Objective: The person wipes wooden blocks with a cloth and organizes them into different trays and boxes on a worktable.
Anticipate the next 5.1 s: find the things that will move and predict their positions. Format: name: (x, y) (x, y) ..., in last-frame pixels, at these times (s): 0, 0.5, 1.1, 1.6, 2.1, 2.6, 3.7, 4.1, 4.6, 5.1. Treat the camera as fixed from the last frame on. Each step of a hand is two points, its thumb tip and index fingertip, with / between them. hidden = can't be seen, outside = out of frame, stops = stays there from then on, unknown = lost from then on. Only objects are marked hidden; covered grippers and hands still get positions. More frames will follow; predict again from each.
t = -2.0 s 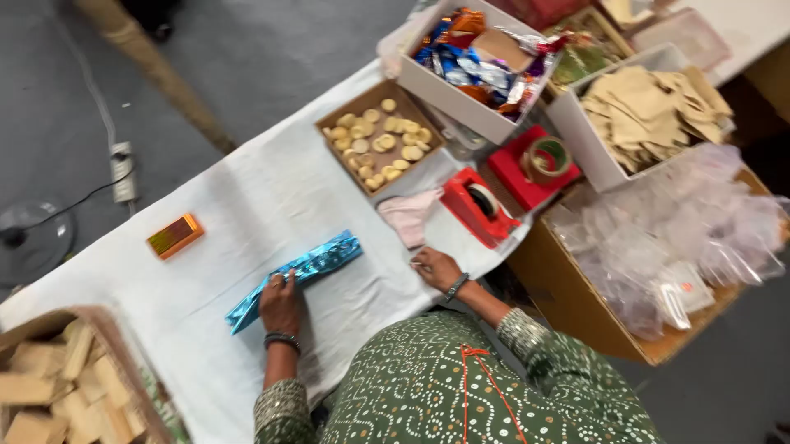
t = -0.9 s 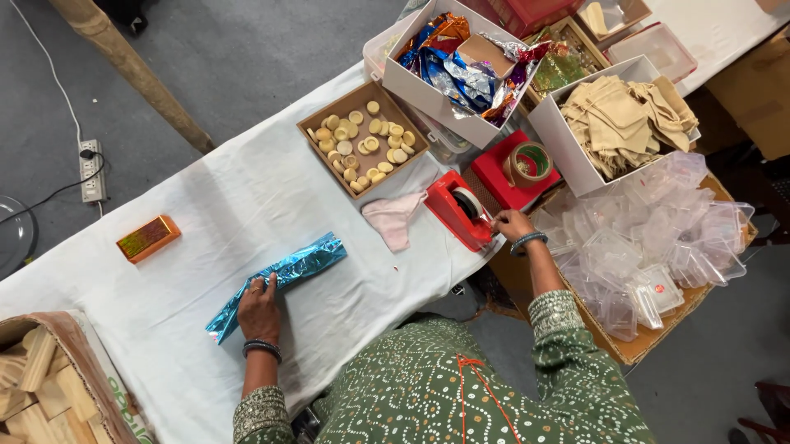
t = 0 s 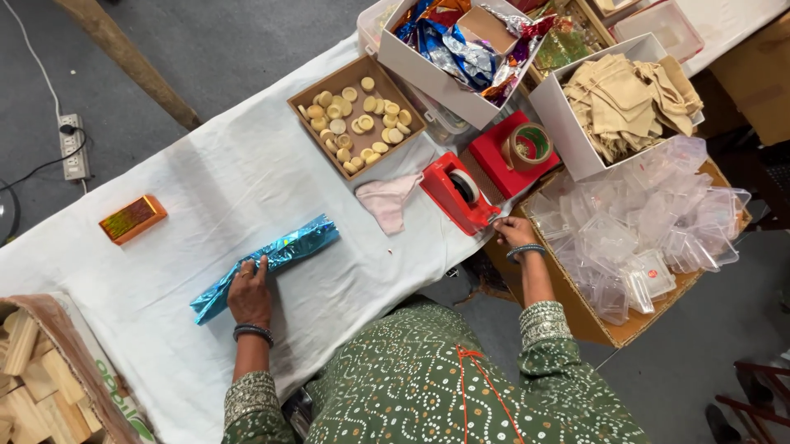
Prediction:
blue foil-wrapped block: (265, 264) (265, 270) (278, 269) (283, 270) (282, 268) (271, 269) (266, 269) (271, 267) (275, 269) (278, 270)
strip of clear tape: (492, 221) (412, 240) (290, 259) hidden hidden hidden hidden hidden hidden hidden
left hand: (254, 276)/(263, 256) (260, 280)/(262, 263) (272, 282)/(270, 265) (276, 283)/(275, 267) (277, 282)/(273, 267) (269, 285)/(271, 265) (234, 300)/(208, 289) (236, 323)/(205, 324) (243, 327)/(236, 323) (248, 323)/(237, 322)
right hand: (493, 222)/(492, 223) (420, 241)/(419, 239) (291, 254)/(294, 252) (295, 257)/(304, 250) (290, 259)/(305, 250) (290, 275)/(277, 253) (251, 281)/(237, 267) (248, 278)/(233, 275) (249, 288)/(242, 280) (260, 296)/(250, 294)

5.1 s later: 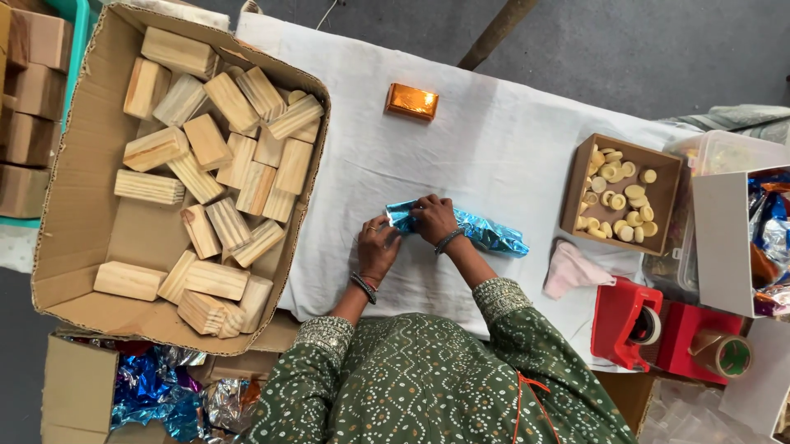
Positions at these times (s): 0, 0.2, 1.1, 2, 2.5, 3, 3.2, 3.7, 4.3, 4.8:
left hand: (400, 239)/(396, 230) (400, 233)/(394, 225) (405, 215)/(393, 181) (378, 186)/(382, 190) (393, 202)/(387, 197) (409, 201)/(386, 186) (391, 205)/(387, 198) (388, 196)/(385, 196) (409, 216)/(396, 198) (396, 198)/(393, 196)
right hand: (415, 224)/(411, 215) (417, 215)/(415, 212) (416, 214)/(419, 211) (439, 225)/(436, 215) (431, 222)/(436, 217) (432, 221)/(437, 220) (432, 221)/(438, 218) (431, 218)/(432, 211) (430, 218)/(431, 209) (428, 215)/(433, 217)

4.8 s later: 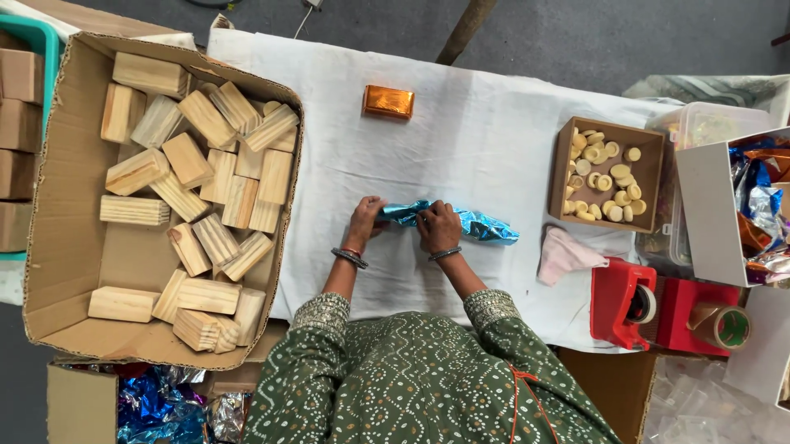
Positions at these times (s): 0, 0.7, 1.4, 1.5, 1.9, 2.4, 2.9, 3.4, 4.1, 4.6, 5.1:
blue foil-wrapped block: (443, 218) (442, 217) (442, 217) (442, 217) (445, 219) (449, 219) (455, 221) (461, 221) (457, 222) (457, 228) (459, 229)
left hand: (383, 201)/(380, 199) (385, 204)/(381, 200) (383, 203)/(386, 200) (383, 203)/(385, 198) (391, 201)/(392, 199) (405, 203)/(404, 200) (409, 199)/(408, 194) (426, 201)/(426, 199) (433, 230)/(415, 197) (429, 224)/(418, 190) (429, 224)/(426, 193)
right hand: (416, 216)/(421, 217) (413, 221)/(420, 211) (416, 217)/(422, 202) (416, 217)/(421, 204) (418, 215)/(420, 212) (419, 210)/(422, 208) (426, 219)/(431, 200) (421, 222)/(431, 200) (430, 207)/(434, 203) (435, 210)/(437, 208) (441, 215)/(444, 217)

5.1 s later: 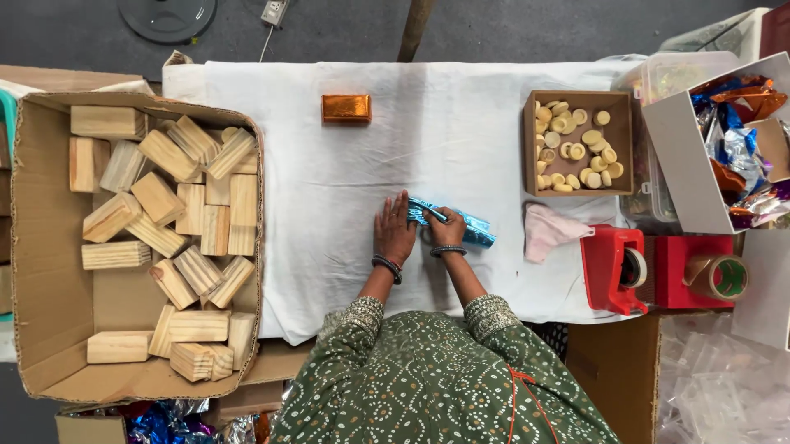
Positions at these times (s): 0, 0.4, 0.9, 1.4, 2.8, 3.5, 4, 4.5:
blue foil-wrapped block: (444, 221) (450, 223) (447, 220) (447, 218) (441, 211) (442, 204) (445, 210) (433, 206)
left hand: (414, 221)/(405, 191) (423, 230)/(421, 200) (426, 234)/(422, 199) (425, 237)/(422, 198) (425, 230)/(432, 192) (424, 225)/(432, 187) (417, 209)/(412, 180) (434, 228)/(429, 190)
right hand: (424, 211)/(428, 212) (426, 209)/(430, 210) (446, 212)/(449, 213) (433, 219)/(428, 209) (432, 216)/(431, 207) (432, 222)/(432, 202) (432, 225)/(431, 204) (458, 203)/(464, 189)

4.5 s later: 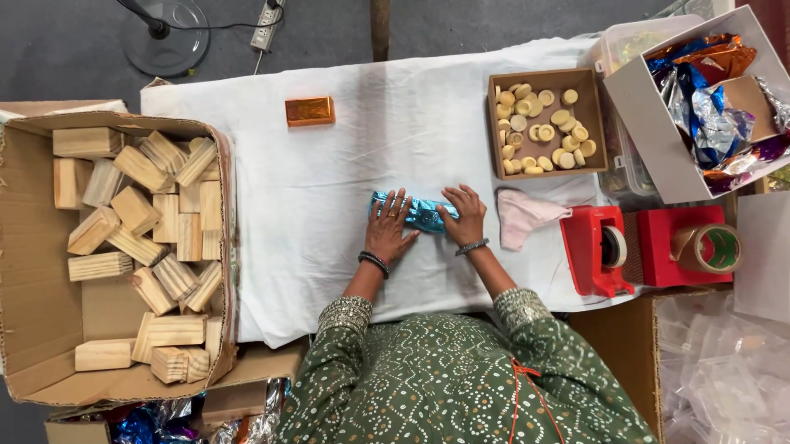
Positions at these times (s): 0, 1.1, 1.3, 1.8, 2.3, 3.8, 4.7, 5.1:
blue foil-wrapped block: (415, 211) (399, 207) (397, 209) (397, 210) (400, 211) (397, 210) (391, 209) (388, 211)
left hand: (419, 233)/(410, 195) (419, 233)/(417, 198) (413, 225)/(417, 198) (416, 224)/(423, 202) (409, 221)/(420, 203) (417, 223)/(402, 193) (410, 213)/(405, 196) (407, 210)/(404, 197)
right hand: (438, 206)/(444, 191) (426, 218)/(426, 211) (428, 220)/(427, 214) (429, 222)/(421, 214) (434, 219)/(444, 207) (427, 215)/(431, 208) (408, 209)/(411, 203) (434, 216)/(434, 211)

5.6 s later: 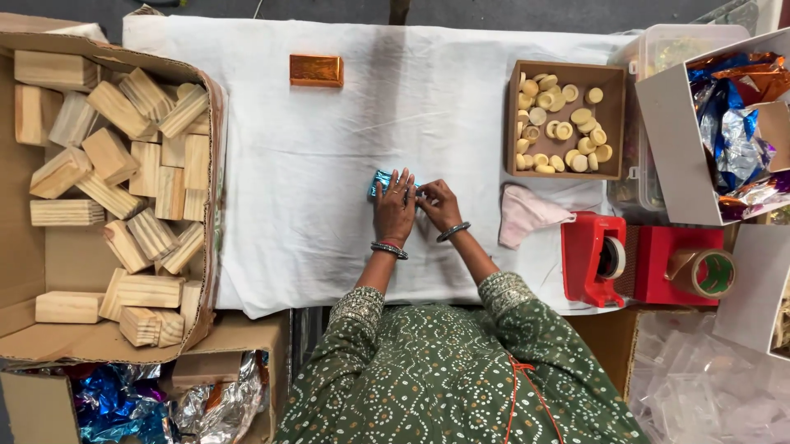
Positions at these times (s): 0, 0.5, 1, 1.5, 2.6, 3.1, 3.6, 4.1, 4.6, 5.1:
left hand: (414, 187)/(413, 173) (411, 185)/(411, 174) (405, 187)/(403, 165) (384, 178)/(386, 160) (398, 188)/(394, 167) (390, 195)/(381, 169) (408, 220)/(396, 188) (406, 214)/(400, 183) (408, 216)/(400, 183) (410, 208)/(391, 179)
right hand: (415, 198)/(419, 188) (413, 194)/(422, 187) (413, 193)/(415, 189) (413, 193)/(415, 189) (413, 203)/(407, 187) (411, 198)/(407, 181) (411, 199)/(405, 185) (412, 202)/(403, 183) (423, 178)/(437, 164) (409, 175)/(434, 158)

